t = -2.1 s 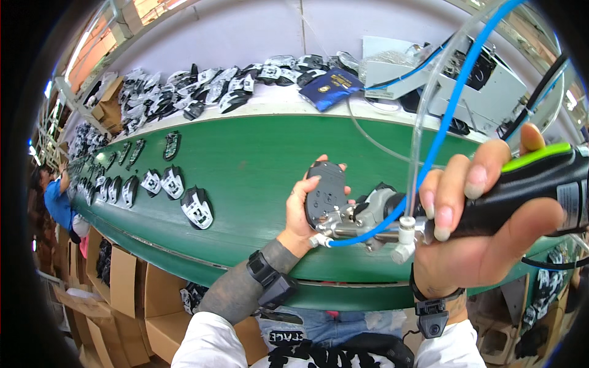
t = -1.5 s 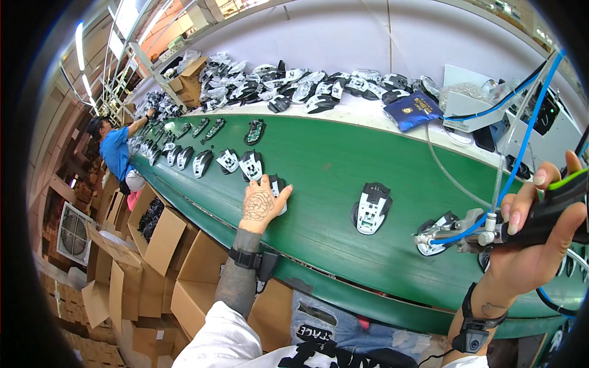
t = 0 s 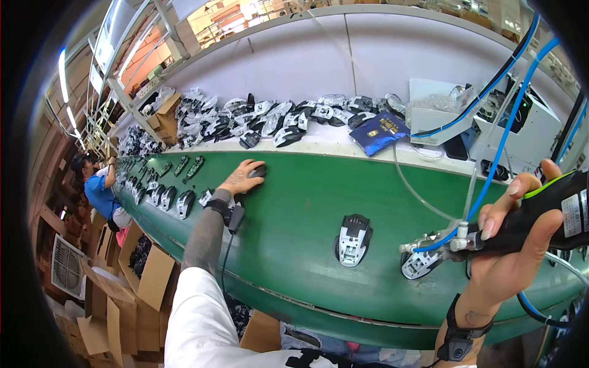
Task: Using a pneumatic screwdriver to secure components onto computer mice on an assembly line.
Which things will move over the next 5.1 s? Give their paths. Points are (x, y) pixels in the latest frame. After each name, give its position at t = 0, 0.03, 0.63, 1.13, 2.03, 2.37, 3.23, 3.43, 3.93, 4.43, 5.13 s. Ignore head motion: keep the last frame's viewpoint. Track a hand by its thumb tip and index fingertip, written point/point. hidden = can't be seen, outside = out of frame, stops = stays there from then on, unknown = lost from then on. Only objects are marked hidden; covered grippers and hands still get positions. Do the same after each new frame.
black pneumatic screwdriver: (525, 225) (529, 226) (531, 225) (537, 219) (530, 235) (527, 240) (531, 241) (524, 242) (511, 244) (517, 247) (497, 255)
black and white mouse top shell: (257, 171) (263, 172) (354, 236) (355, 234) (375, 256) (376, 255) (369, 248) (371, 247) (370, 252) (353, 229) (345, 229)
black mouse base with circuit board: hidden hidden hidden hidden (373, 251) (373, 252) (366, 244) (367, 243) (366, 247) (352, 225) (348, 225)
left hand: (259, 178)/(257, 160) (264, 181)/(262, 162) (359, 246)/(363, 216) (366, 225)/(371, 202) (363, 234)/(391, 225) (362, 234)/(390, 228) (358, 227)/(377, 213) (356, 223)/(377, 215) (354, 231)/(376, 206) (344, 209)/(357, 192) (337, 208)/(352, 188)
right hand: (561, 222)/(539, 156) (565, 221)/(542, 156) (562, 212)/(547, 157) (574, 209)/(556, 149) unknown

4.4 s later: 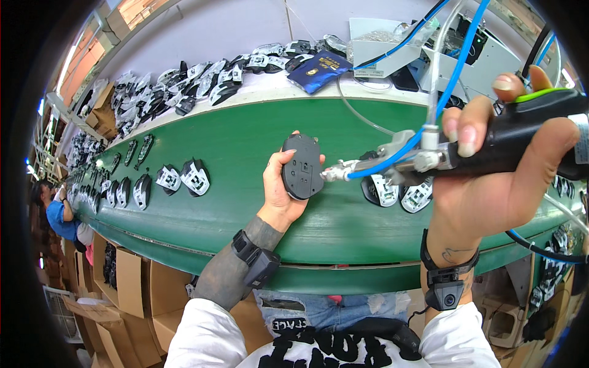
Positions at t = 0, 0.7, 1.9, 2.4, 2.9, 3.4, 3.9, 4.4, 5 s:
black pneumatic screwdriver: (502, 144) (482, 151) (477, 165) (476, 158) (523, 129) (531, 136) (530, 148) (524, 150) (525, 151)
black and white mouse top shell: (302, 167) (295, 167) (313, 172) (315, 169) (309, 164) (283, 187) stops
black mouse base with circuit board: (302, 167) (298, 167) (316, 172) (318, 169) hidden hidden hidden hidden hidden
left hand: (290, 152)/(302, 134) (282, 151)/(295, 130) (303, 155)/(320, 147) (305, 157)/(324, 151) (327, 175)/(316, 146) (282, 351)/(286, 349) (276, 331)/(280, 330) (274, 318)/(279, 316) (255, 307)/(261, 304)
right hand: (573, 156)/(524, 70) (563, 153)/(494, 58) (579, 180)/(494, 57) (566, 175)/(492, 61) (550, 109)/(532, 71) (538, 140)/(529, 110) (547, 160)/(536, 106) (547, 160)/(536, 110) (544, 163)/(537, 116)

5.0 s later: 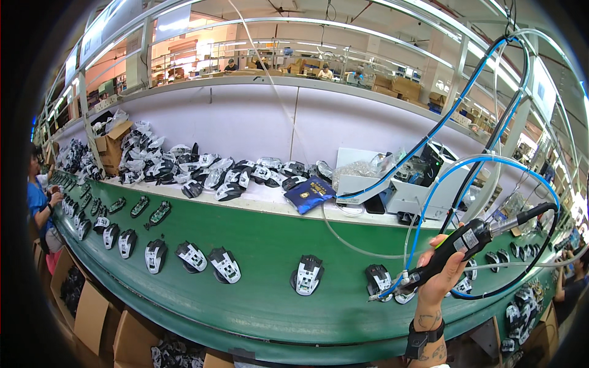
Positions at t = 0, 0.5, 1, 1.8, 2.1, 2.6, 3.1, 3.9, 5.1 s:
black pneumatic screwdriver: (449, 252) (446, 252) (439, 242) (443, 244) (441, 243) (440, 245) (440, 244) (445, 256) (439, 237)
black and white mouse top shell: (225, 265) (225, 265) (225, 265) (207, 255) (202, 257) (146, 267) (133, 270) (183, 213) (318, 274)
black mouse base with circuit board: (159, 213) (159, 213) (159, 213) (159, 213) (159, 213) (159, 213) (159, 213) hidden (316, 274)
left hand: outside outside (232, 265)/(212, 255) (213, 260)/(197, 234) (216, 264)/(201, 239) (161, 273)/(141, 249) (144, 271)/(127, 251) (181, 226)/(175, 206) (308, 261)/(314, 248)
right hand: (461, 255)/(460, 228) (460, 258)/(456, 230) (425, 261)/(440, 238) (408, 270)/(431, 250) (407, 270)/(430, 249) (412, 266)/(431, 246) (409, 267)/(434, 246) (410, 276)/(434, 257) (472, 231)/(439, 212)

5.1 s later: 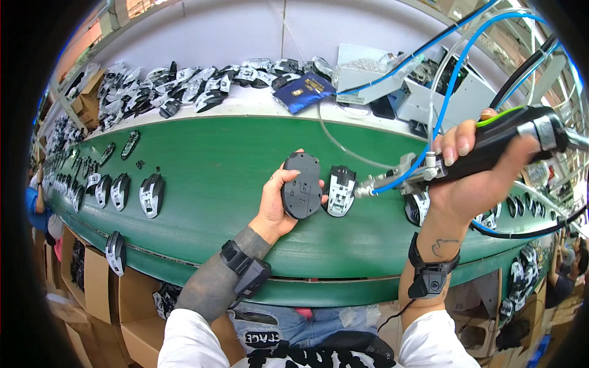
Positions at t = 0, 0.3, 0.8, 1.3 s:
black pneumatic screwdriver: (483, 147) (485, 160) (483, 160) (478, 150)
black and white mouse top shell: (302, 185) (316, 202) (318, 208) (311, 199)
black mouse base with circuit board: (302, 185) (317, 201) (319, 206) (313, 197)
left hand: (295, 169)/(305, 152) (312, 188)/(322, 168) (317, 189)/(328, 172) (301, 173)/(317, 163)
right hand: (531, 152)/(484, 110) (541, 196)/(492, 119) (543, 193)/(491, 121) (535, 186)/(476, 111)

